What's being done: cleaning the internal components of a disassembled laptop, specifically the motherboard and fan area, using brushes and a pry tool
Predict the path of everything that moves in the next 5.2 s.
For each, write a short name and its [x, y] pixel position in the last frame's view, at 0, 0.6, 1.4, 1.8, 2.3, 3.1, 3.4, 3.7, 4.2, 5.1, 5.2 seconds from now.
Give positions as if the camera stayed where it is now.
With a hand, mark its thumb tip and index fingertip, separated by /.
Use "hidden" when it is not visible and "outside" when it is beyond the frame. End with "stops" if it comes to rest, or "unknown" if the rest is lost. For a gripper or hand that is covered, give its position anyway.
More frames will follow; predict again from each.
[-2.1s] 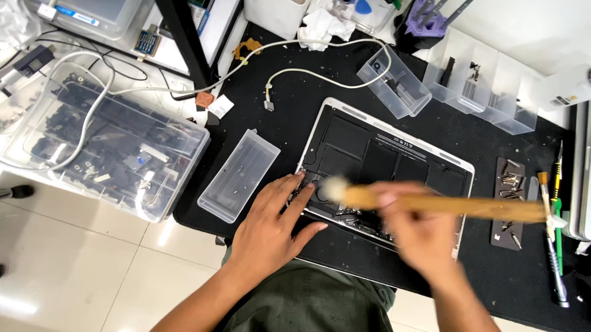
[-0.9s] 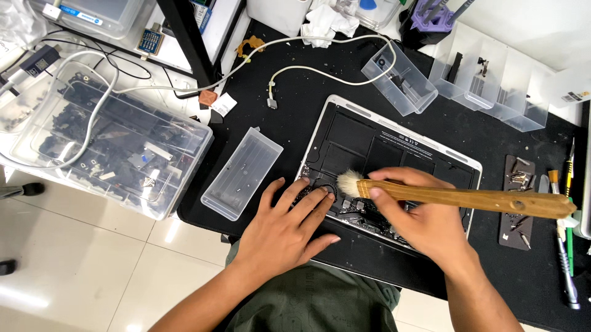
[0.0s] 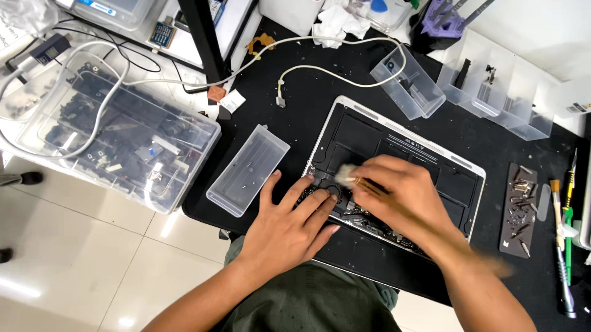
wide wooden brush with white bristles: [420, 224] [389, 248] [414, 250] [403, 151] [353, 160] [383, 179] [386, 169] [409, 172] [417, 199] [440, 142] [468, 131]
left hand: [338, 226]/[332, 197] [335, 223]/[330, 197] [332, 219]/[329, 196] stops
right hand: [346, 193]/[343, 181] [351, 195]/[334, 185] [357, 213]/[334, 202] [349, 197]/[348, 180] [345, 195]/[349, 187] [353, 195]/[345, 187] [353, 183]/[348, 172] [345, 182]/[346, 168] [341, 197]/[344, 181] [362, 193]/[357, 181] [365, 177]/[364, 165]

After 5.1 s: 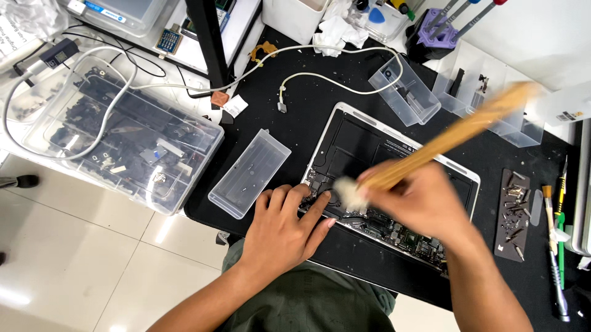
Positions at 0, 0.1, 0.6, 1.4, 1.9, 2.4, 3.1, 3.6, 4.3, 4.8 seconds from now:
wide wooden brush with white bristles: [436, 146] [462, 135] [403, 136] [461, 154] [439, 222] [409, 265] [407, 238] [395, 243] [509, 250] [500, 237]
right hand: [361, 195]/[355, 183] [363, 179]/[363, 167] [346, 191]/[344, 183] [362, 170]/[364, 156] [365, 198]/[359, 188] [361, 225]/[356, 212] [363, 202]/[359, 196] [359, 206]/[350, 198] [507, 221]/[495, 203] [515, 216]/[495, 185]

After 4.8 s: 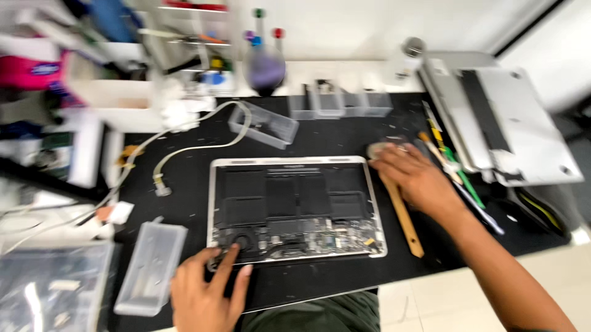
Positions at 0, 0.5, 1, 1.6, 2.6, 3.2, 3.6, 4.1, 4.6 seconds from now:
left hand: [247, 267]/[236, 246] [243, 270]/[230, 247] [241, 269]/[230, 246] [242, 267]/[231, 248] [243, 268]/[232, 246] [240, 264]/[229, 244] [238, 263]/[230, 243] [233, 262]/[229, 245] [231, 262]/[228, 244]
right hand: [404, 177]/[373, 162] [291, 122]/[285, 120] [82, 11]/[117, 22] [89, 9]/[78, 16] unknown

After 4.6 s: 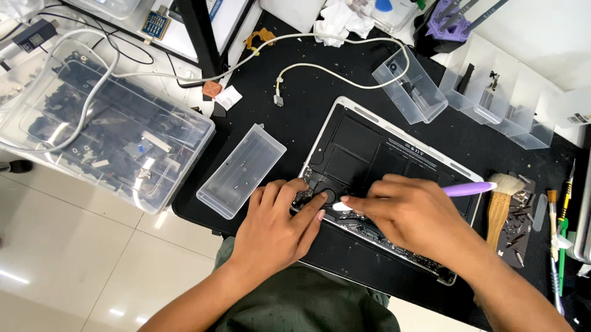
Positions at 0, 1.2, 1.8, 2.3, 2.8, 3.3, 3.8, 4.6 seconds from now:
purple and white toothbrush: [416, 196] [418, 193] [411, 187] [407, 192] [406, 191] [402, 194] [404, 194] [399, 189]
left hand: [321, 213]/[324, 194] [321, 216]/[320, 202] [337, 234]/[321, 208] [334, 233]/[319, 211] [335, 233]/[318, 211] [335, 234]/[317, 214] [335, 232]/[320, 209] [335, 233]/[325, 203]
right hand: [362, 204]/[339, 199] [364, 205]/[344, 202] [365, 201]/[345, 197] [365, 203]/[345, 196] [363, 203]/[343, 199] [359, 205]/[344, 199] [359, 208]/[343, 201] [359, 208]/[365, 215]

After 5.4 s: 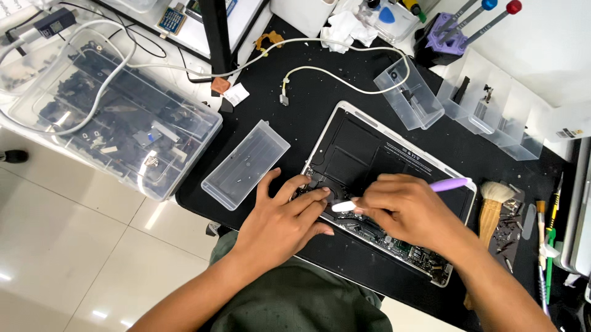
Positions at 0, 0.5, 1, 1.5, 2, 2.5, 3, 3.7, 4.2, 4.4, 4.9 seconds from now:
purple and white toothbrush: [401, 194] [395, 197] [393, 199] [400, 199] [396, 193] [398, 191] [396, 193] [416, 200] [414, 208] [401, 205] [392, 200]

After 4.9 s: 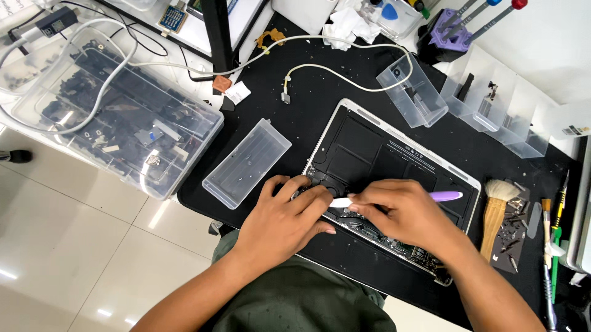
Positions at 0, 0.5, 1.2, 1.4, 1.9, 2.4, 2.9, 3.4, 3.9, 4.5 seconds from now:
purple and white toothbrush: [396, 198] [396, 199] [415, 196] [411, 204] [415, 202] [408, 201] [403, 203] [399, 203] [422, 192] [404, 200]
right hand: [358, 204]/[356, 211] [360, 204]/[358, 210] [364, 207]/[363, 213] [363, 208]/[361, 215] [366, 208]/[364, 217] [360, 209]/[364, 219] [357, 203]/[359, 215] [359, 203]/[359, 213] [372, 194]/[374, 207] [361, 203]/[369, 218]

